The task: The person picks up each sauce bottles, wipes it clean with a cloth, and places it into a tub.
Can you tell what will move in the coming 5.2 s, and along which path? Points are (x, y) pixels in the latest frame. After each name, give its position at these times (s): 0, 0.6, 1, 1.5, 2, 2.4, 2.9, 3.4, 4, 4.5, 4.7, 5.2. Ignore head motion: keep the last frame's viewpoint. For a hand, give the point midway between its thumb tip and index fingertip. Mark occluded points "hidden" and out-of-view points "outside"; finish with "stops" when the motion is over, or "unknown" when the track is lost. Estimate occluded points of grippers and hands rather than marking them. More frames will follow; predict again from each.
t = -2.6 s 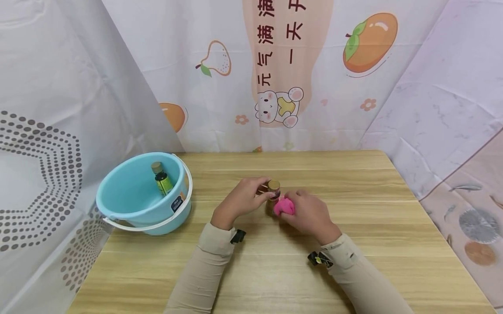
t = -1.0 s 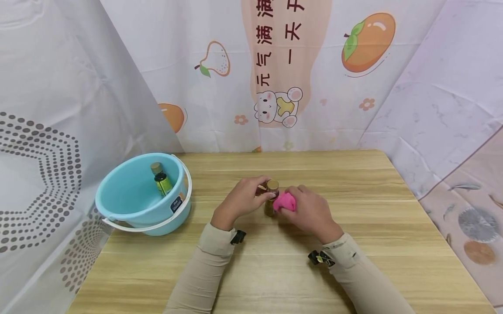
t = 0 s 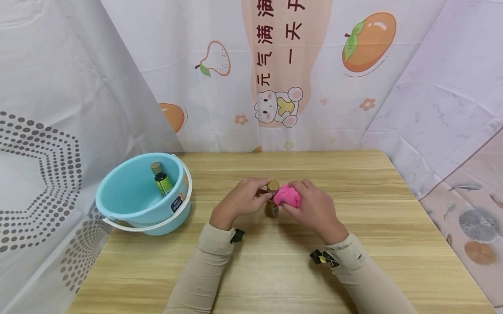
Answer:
pink cloth: (287, 196) (286, 199) (283, 204) (282, 210) (282, 210) (282, 208) (285, 202) (286, 199) (287, 196) (285, 202) (284, 204) (284, 207)
right hand: (283, 198) (282, 201) (279, 206) (280, 213) (280, 214) (281, 212) (281, 203) (282, 201) (281, 199) (281, 204) (280, 206) (282, 212)

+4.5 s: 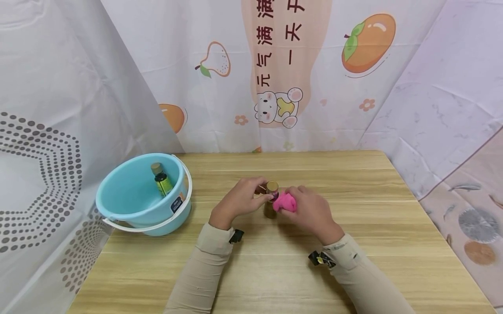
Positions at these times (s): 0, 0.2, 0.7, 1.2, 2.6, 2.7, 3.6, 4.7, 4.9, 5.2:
right hand: (281, 205) (280, 206) (281, 212) (281, 214) (285, 199) (285, 198) (283, 197) (279, 208) (279, 211) (280, 215)

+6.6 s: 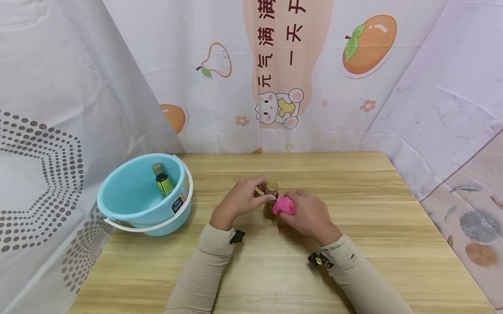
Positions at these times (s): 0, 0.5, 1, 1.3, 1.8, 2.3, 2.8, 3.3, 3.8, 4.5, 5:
pink cloth: (283, 206) (285, 203) (287, 200) (288, 199) (288, 197) (288, 200) (287, 204) (286, 207) (285, 211) (284, 211) (284, 207)
right hand: (280, 209) (281, 204) (283, 202) (283, 201) (283, 197) (283, 202) (282, 205) (282, 211) stops

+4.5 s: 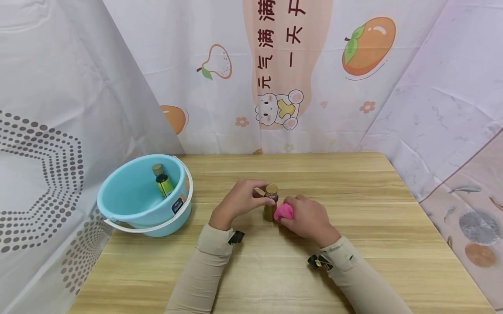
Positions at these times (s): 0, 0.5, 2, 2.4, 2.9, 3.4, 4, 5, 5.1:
pink cloth: (284, 212) (284, 208) (287, 200) (288, 199) (284, 207) (284, 212) (283, 214) (283, 210) (283, 209)
right hand: (281, 216) (282, 213) (282, 202) (281, 202) (279, 212) stops

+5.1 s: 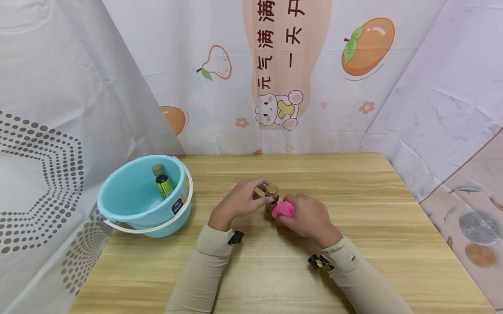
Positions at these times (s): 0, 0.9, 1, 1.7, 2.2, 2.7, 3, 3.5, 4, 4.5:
pink cloth: (283, 209) (285, 205) (284, 204) (286, 200) (285, 206) (283, 209) (283, 210) (282, 215) (282, 209) (286, 197)
right hand: (281, 215) (280, 207) (280, 206) (281, 202) (280, 207) (279, 213) (280, 217) (280, 222) (278, 214) (279, 199)

